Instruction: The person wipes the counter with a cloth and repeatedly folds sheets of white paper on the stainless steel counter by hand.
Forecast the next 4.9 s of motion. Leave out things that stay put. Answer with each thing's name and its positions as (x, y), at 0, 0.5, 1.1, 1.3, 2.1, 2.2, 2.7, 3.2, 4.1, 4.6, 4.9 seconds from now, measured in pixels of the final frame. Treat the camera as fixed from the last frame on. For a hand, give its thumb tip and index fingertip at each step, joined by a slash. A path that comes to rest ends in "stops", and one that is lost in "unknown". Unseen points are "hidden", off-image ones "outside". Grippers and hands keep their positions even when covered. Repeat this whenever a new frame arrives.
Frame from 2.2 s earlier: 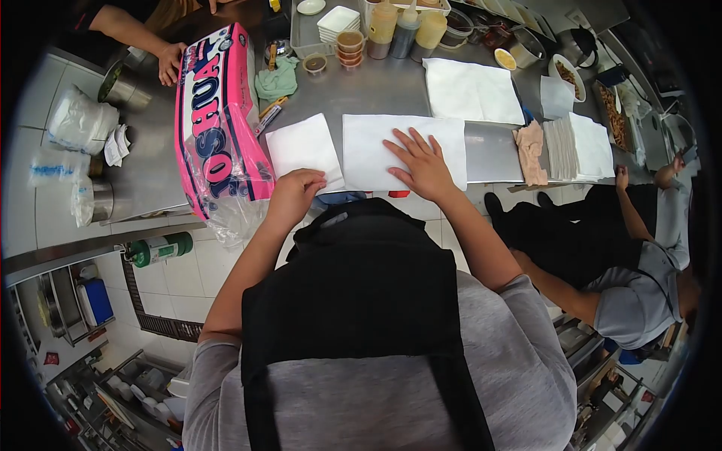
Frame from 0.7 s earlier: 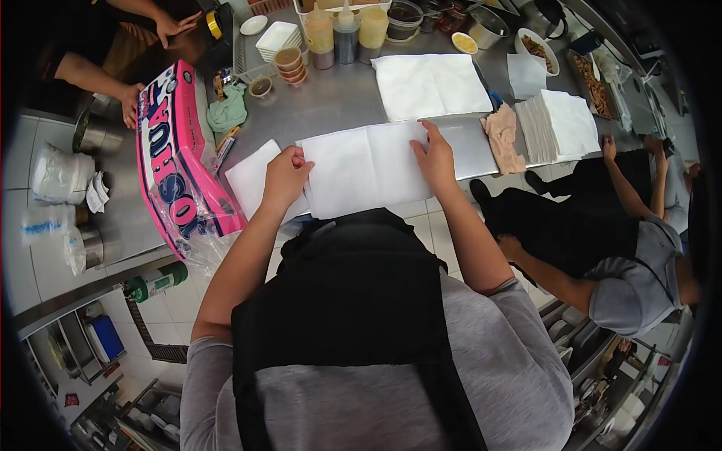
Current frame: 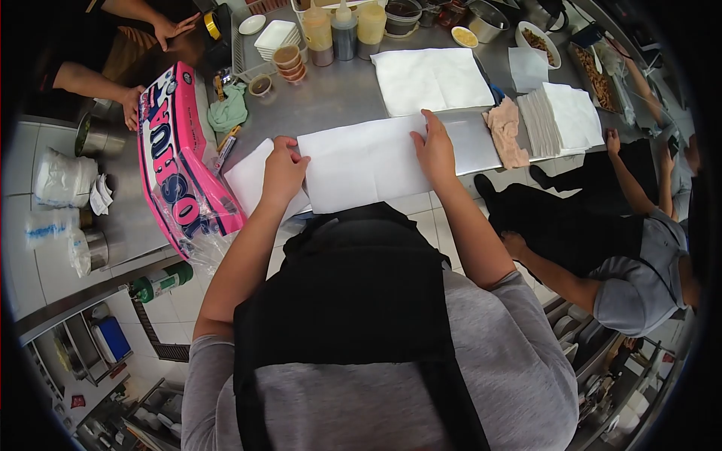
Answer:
white paper napkin: (253, 177) (253, 177) (253, 177) (253, 177) (254, 185) (254, 184) (252, 187) (365, 189) (364, 167) (362, 169) (368, 169)
left hand: (306, 159)/(294, 145) (296, 213)/(287, 203) (289, 223)/(286, 212) (285, 218)/(280, 210) (278, 208)/(279, 204) (277, 207)/(278, 204) (271, 211)/(264, 197) (300, 167)/(298, 155) (304, 152)/(297, 144) (304, 151)/(293, 141) (314, 180)/(308, 169)
right hand: (413, 135)/(425, 111) (334, 183)/(324, 153) unknown

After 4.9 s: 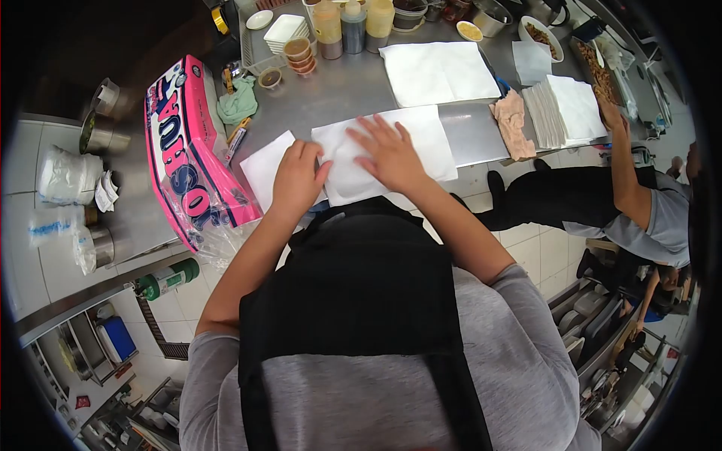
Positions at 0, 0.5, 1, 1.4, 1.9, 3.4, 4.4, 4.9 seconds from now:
white paper napkin: (384, 154) (368, 158) (373, 154) (373, 154) hidden hidden hidden hidden
white paper napkin: (269, 170) (269, 170) (269, 170) (281, 148) (380, 153) (389, 151) (362, 150) hidden
white paper napkin: hidden hidden hidden hidden (269, 165) (269, 165) (289, 183) (361, 159)
left hand: (327, 169)/(321, 158) (301, 210)/(296, 198) (291, 194)/(291, 190) (278, 179)/(277, 171) (331, 154)/(323, 146) (298, 212)/(294, 196) (265, 191)/(262, 185) (307, 124)/(306, 119)
right hand: (363, 160)/(356, 130) (356, 157)/(351, 134) (344, 161)/(338, 132) (301, 177)/(298, 167) (432, 120)/(434, 103) (351, 177)/(345, 147) (293, 184)/(284, 168) (385, 137)/(392, 126)

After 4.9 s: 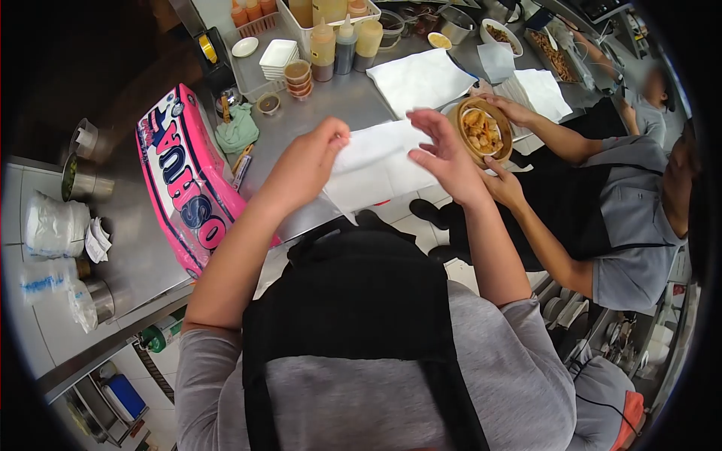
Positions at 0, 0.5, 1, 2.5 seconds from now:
left hand: (339, 139)/(336, 135) (334, 151)/(330, 144) (334, 151)/(318, 154) (344, 160)/(338, 136)
right hand: (408, 145)/(411, 134) (422, 120)/(429, 114) (414, 133)/(423, 118) (408, 130)/(417, 104)

